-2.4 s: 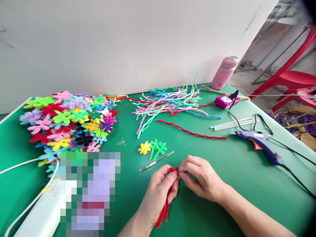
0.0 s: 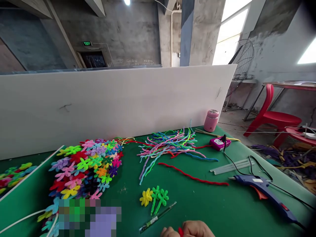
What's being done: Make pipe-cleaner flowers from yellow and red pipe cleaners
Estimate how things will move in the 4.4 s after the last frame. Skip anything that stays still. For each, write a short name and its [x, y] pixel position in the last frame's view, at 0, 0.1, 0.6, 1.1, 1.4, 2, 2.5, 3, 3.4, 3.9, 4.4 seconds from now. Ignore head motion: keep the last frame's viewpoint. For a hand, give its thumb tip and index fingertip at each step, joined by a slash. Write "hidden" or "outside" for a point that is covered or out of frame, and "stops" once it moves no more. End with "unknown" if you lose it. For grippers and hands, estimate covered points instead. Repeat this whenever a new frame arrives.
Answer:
red pipe-cleaner flower: hidden hidden hidden outside outside outside outside [186, 236] [185, 231] [184, 233] [174, 227]

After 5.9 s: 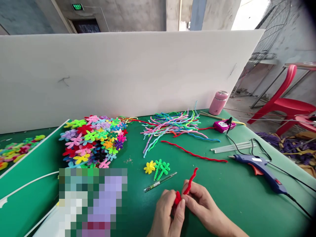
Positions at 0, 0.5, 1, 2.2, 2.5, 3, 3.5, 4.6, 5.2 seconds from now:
red pipe-cleaner flower: [181, 196] [174, 190] [180, 198] [176, 192] [177, 192] [183, 193] [180, 194] [178, 190] [184, 199]
left hand: [180, 201]/[183, 210] [172, 184]/[168, 200] [178, 191]/[172, 205] [172, 187]/[169, 202] [174, 185]/[170, 202] [181, 192]/[180, 209] [171, 184]/[174, 201] [179, 190]/[180, 200] [187, 199]/[181, 218]
right hand: [182, 196]/[187, 207] [189, 186]/[186, 185] [181, 201]/[180, 198] [184, 187]/[187, 205] [182, 197]/[178, 188] [183, 191]/[186, 205] [183, 187]/[181, 209] [189, 180]/[183, 179] [184, 191]/[185, 198]

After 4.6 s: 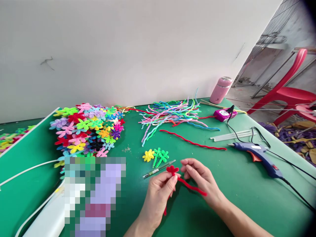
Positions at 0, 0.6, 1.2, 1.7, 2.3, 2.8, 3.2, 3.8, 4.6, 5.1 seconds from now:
red pipe-cleaner flower: [176, 176] [182, 185] [175, 174] [178, 177] [185, 184] [174, 175] [175, 180] [173, 178] [178, 176] [179, 178]
left hand: [177, 176]/[178, 186] [185, 185]/[179, 202] [173, 172]/[178, 175] [180, 177]/[182, 186] [186, 184]/[184, 197] [175, 173]/[179, 178] [179, 176]/[180, 179] [177, 172]/[176, 177] [180, 170]/[180, 171] [182, 173]/[181, 177]
right hand: [187, 167]/[181, 166] [182, 177]/[183, 184] [179, 180]/[187, 191] [181, 177]/[183, 181] [179, 177]/[182, 182] [177, 179]/[180, 189] [176, 185]/[184, 193] [178, 181]/[183, 185] [183, 172]/[184, 176] [182, 176]/[185, 175]

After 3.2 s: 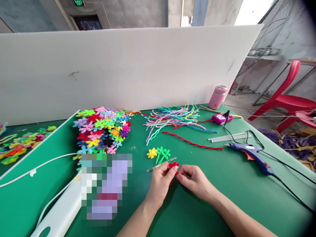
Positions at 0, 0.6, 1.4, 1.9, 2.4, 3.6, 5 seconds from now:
red pipe-cleaner flower: [175, 170] [174, 169] [177, 168] [178, 170] [179, 169] [181, 166] [177, 167]
left hand: [178, 166]/[179, 170] [177, 163]/[176, 169] [179, 162]/[179, 164] [181, 165]/[181, 169] [180, 164]/[180, 165] [182, 168]/[185, 174] [179, 163]/[180, 166]
right hand: [176, 174]/[183, 182] [177, 170]/[182, 176] [182, 164]/[183, 168] [181, 168]/[184, 168] [181, 169]/[184, 173] [183, 167]/[187, 172] [180, 167]/[182, 174]

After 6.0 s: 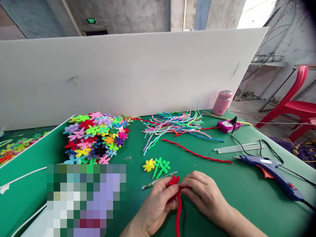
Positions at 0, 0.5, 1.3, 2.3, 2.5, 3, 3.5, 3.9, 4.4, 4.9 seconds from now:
red pipe-cleaner flower: [178, 188] [179, 188] [178, 190] [181, 191] [184, 193] [179, 191] [182, 191] [183, 187] [185, 185] [192, 186]
left hand: [182, 184]/[182, 187] [183, 185]/[184, 192] [181, 184]/[181, 188] [184, 189]/[181, 195] [186, 194]/[186, 203] [182, 187]/[183, 189] [185, 187]/[185, 195] [184, 185]/[185, 191] [180, 193]/[185, 192] [185, 187]/[187, 196]
right hand: [183, 189]/[180, 189] [183, 183]/[187, 194] [185, 189]/[180, 187] [186, 190]/[187, 196] [187, 191]/[192, 198] [186, 190]/[181, 189] [182, 181]/[189, 193] [186, 175]/[187, 185] [183, 187]/[182, 189] [187, 181]/[196, 188]

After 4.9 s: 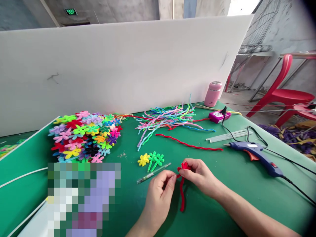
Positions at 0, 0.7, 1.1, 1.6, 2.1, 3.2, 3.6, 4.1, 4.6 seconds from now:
red pipe-cleaner flower: [183, 175] [181, 176] [177, 177] [178, 181] [170, 171] [175, 179] [174, 177] [176, 172] [177, 170]
left hand: [177, 176]/[179, 184] [178, 178]/[178, 190] [178, 177]/[179, 189] [182, 183]/[180, 199] [169, 169]/[175, 172] [175, 177]/[177, 186] [173, 174]/[175, 181] [176, 176]/[178, 182] [177, 179]/[179, 185]
right hand: [178, 170]/[187, 177] [180, 167]/[184, 175] [178, 172]/[179, 177] [174, 177]/[182, 180] [180, 162]/[181, 169] [175, 173]/[177, 178] [177, 174]/[177, 180] [176, 174]/[179, 178] [177, 169]/[182, 176]

